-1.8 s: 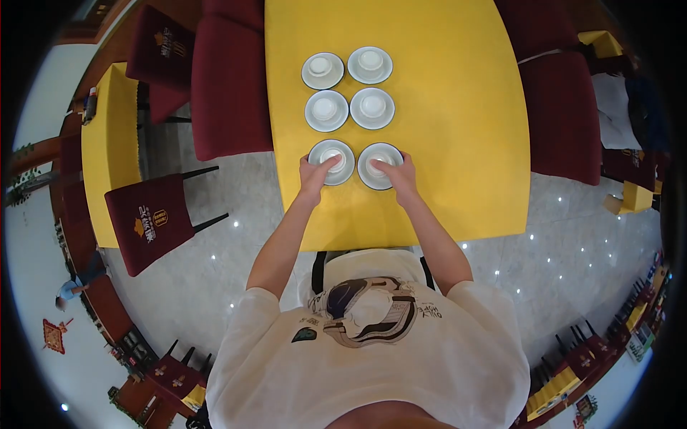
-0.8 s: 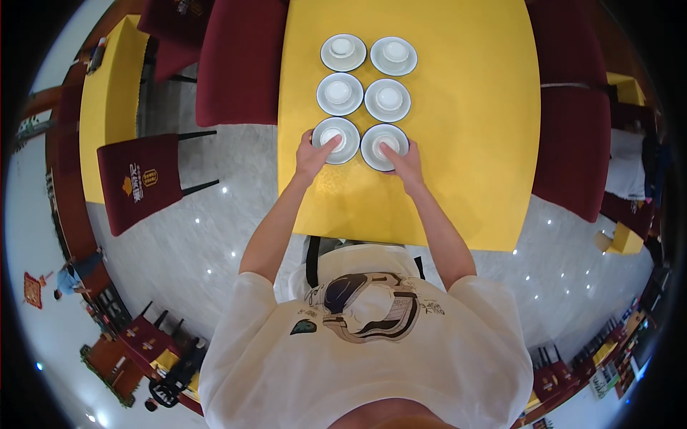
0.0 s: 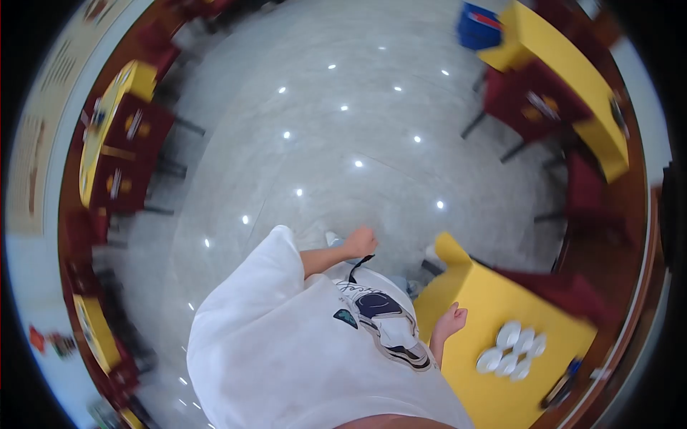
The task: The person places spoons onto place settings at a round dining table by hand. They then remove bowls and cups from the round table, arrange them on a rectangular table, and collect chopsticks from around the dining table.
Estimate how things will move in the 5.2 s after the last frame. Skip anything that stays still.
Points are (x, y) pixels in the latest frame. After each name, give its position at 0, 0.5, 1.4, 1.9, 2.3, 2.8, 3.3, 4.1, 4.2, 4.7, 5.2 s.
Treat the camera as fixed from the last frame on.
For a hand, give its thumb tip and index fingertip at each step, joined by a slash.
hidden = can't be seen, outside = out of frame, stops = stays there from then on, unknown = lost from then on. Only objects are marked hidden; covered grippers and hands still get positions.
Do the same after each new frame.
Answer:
left hand: (374, 241)/(368, 241) (257, 171)/(258, 178) (190, 147)/(189, 149) (176, 53)/(176, 57) (165, 71)/(166, 73) (148, 26)/(147, 30) (149, 20)/(144, 28) (136, 29)/(132, 34) (135, 29)/(131, 35) (130, 39)/(131, 42) (123, 53)/(124, 55)
right hand: (458, 303)/(454, 316) (366, 177)/(371, 181) (227, 47)/(231, 45) (235, 33)/(240, 31) (200, 17)/(204, 15) (176, 15)/(178, 12) (161, 7)/(163, 4) (150, 19)/(151, 16) (153, 19)/(154, 17) (141, 32)/(142, 30) (122, 54)/(122, 53)

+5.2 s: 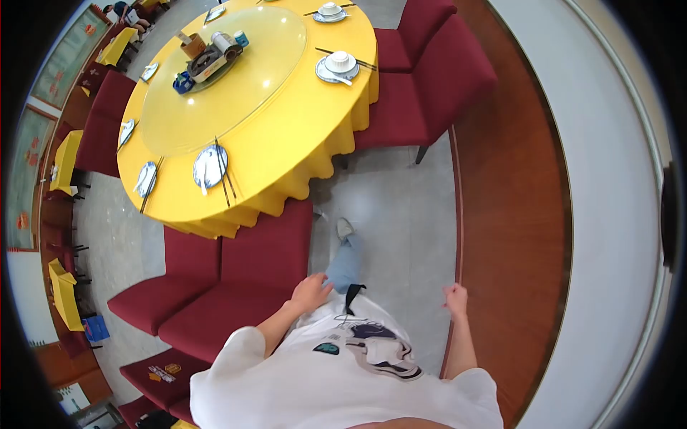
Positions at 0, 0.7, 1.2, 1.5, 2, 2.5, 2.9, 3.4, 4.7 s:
blue-rimmed bowl with white cup: (340, 62) (340, 62) (341, 61) (344, 59) (343, 54) (343, 62) (377, 203) (366, 365) (132, 362)
blue-rimmed bowl with white cup: (330, 10) (330, 10) (329, 9) (328, 11) (324, 11) (336, 18) (331, 104) (277, 306) (131, 322)
left hand: (331, 284)/(325, 277) (340, 59)/(325, 64) (343, 53)/(324, 59) (349, 50)/(330, 58) (349, 47)/(328, 51) (338, 48)/(334, 60) (372, 207)/(357, 199) (364, 385)/(344, 366) (124, 369)/(127, 353)
right hand: (445, 288)/(447, 296) (376, 32)/(377, 38) outside/(336, 7) (324, 3)/(336, 8) (320, 4)/(332, 3) (338, 5)/(330, 12) (321, 86)/(306, 104) (258, 305)/(260, 314) (119, 324)/(122, 311)

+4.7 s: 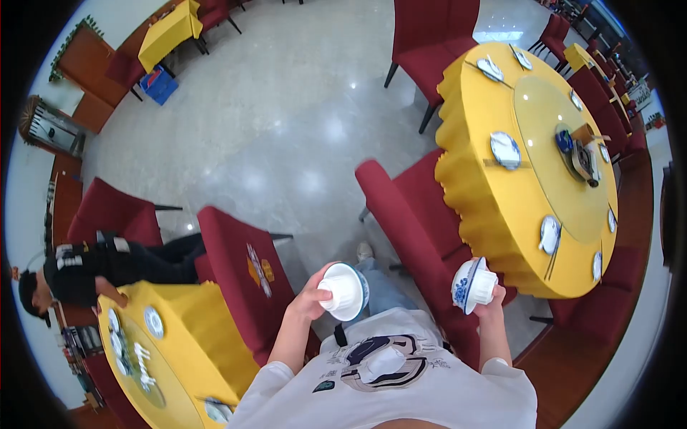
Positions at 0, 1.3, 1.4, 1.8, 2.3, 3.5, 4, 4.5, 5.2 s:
blue-rimmed bowl with white cup: (343, 291) outside outside outside outside outside stops
blue-rimmed bowl with white cup: (473, 285) outside outside outside outside outside stops
left hand: (329, 296)/(344, 266) outside/(282, 1) outside outside outside outside stops
right hand: (494, 289)/(475, 259) outside/(333, 5) outside outside outside outside outside outside outside

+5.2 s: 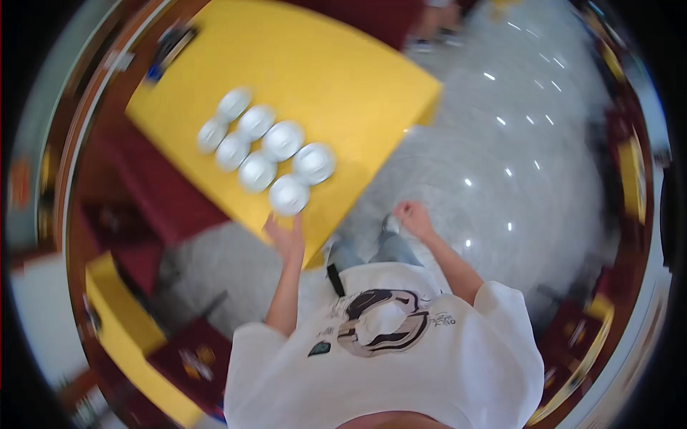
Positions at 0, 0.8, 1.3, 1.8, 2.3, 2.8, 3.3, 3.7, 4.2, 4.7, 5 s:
black chopsticks: hidden hidden hidden (608, 326) (608, 326) (608, 326) (606, 331) (606, 330) (633, 289) (644, 258) (648, 259)
pair of black chopsticks: hidden (582, 357) (582, 357) (582, 357) (582, 357) (582, 357) (582, 361) (589, 360) (633, 293) (645, 257) hidden
left hand: (302, 217)/(278, 215) (505, 264)/(500, 259) (565, 272)/(562, 270) (587, 266)/(586, 266) (592, 241)/(591, 239) (615, 293)/(614, 292) (609, 323)/(611, 324) (610, 321)/(610, 321) (634, 291)/(634, 290) (643, 262)/(642, 262) (646, 261)/(646, 262)
right hand: (395, 212)/(401, 208) (532, 311)/(525, 313) (539, 343)/(535, 344) (589, 320)/(585, 322) (616, 307)/(615, 307) (591, 345)/(587, 351) (586, 353)/(584, 356) (593, 353)/(591, 356) (633, 293)/(633, 295) (643, 263)/(644, 263) (645, 263)/(646, 264)

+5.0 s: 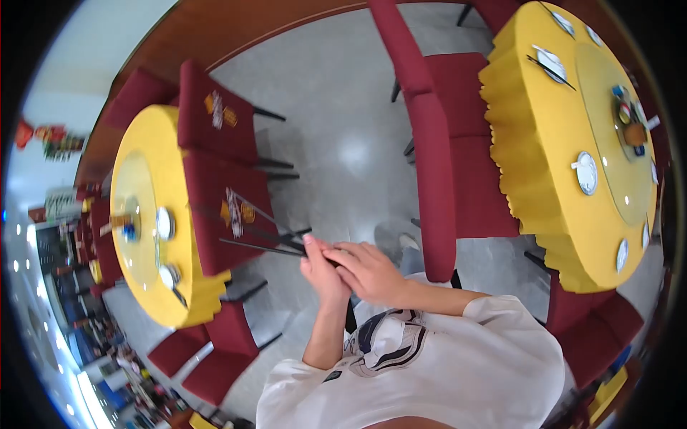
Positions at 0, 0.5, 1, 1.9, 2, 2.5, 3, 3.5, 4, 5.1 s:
black chopsticks: (268, 236) (217, 101) outside outside outside (556, 15) (556, 20) outside hidden hidden
pair of black chopsticks: (552, 73) (552, 73) (552, 73) (552, 73) (552, 73) (561, 79) (567, 75) outside hidden hidden
pair of black chopsticks: hidden hidden hidden (558, 23) (558, 23) (558, 23) (562, 23) outside hidden hidden
left hand: (304, 238)/(323, 251) (237, 100)/(248, 112) outside outside outside (545, 0)/outside (545, 2)/(545, 2) outside outside unknown
right hand: (344, 270)/(333, 251) (270, 106)/(263, 114) outside (488, 8)/(486, 13) (516, 32)/(517, 40) (548, 58)/(552, 67) (550, 49)/(548, 56) outside unknown

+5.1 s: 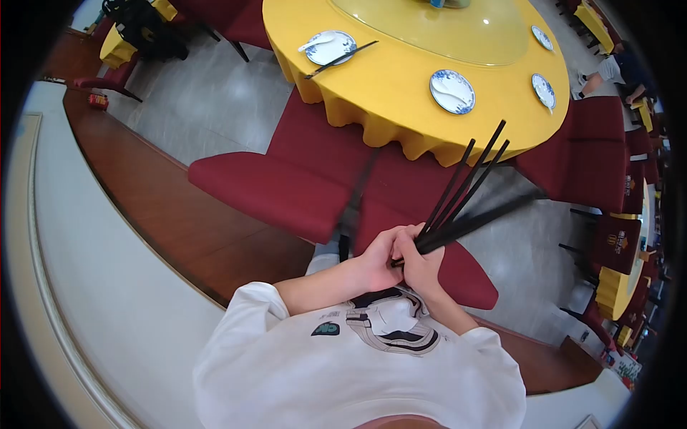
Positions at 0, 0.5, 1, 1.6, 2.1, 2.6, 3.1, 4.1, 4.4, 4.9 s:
black chopsticks: (456, 214) (368, 155) (257, 84) (184, 83) (168, 51) outside outside outside outside outside
pair of black chopsticks: (341, 59) (341, 59) (341, 59) (341, 59) (341, 59) (355, 51) (315, 41) outside outside outside
left hand: (408, 228)/(408, 236) (309, 175)/(326, 185) (209, 155)/(215, 147) (190, 76)/(178, 88) (173, 49)/(163, 58) outside outside outside outside outside
right hand: (402, 231)/(406, 246) (298, 182)/(302, 189) (233, 104)/(229, 119) (174, 106)/(176, 110) (310, 61)/(328, 65) (338, 63)/(351, 67) (293, 51)/(299, 59) outside outside outside

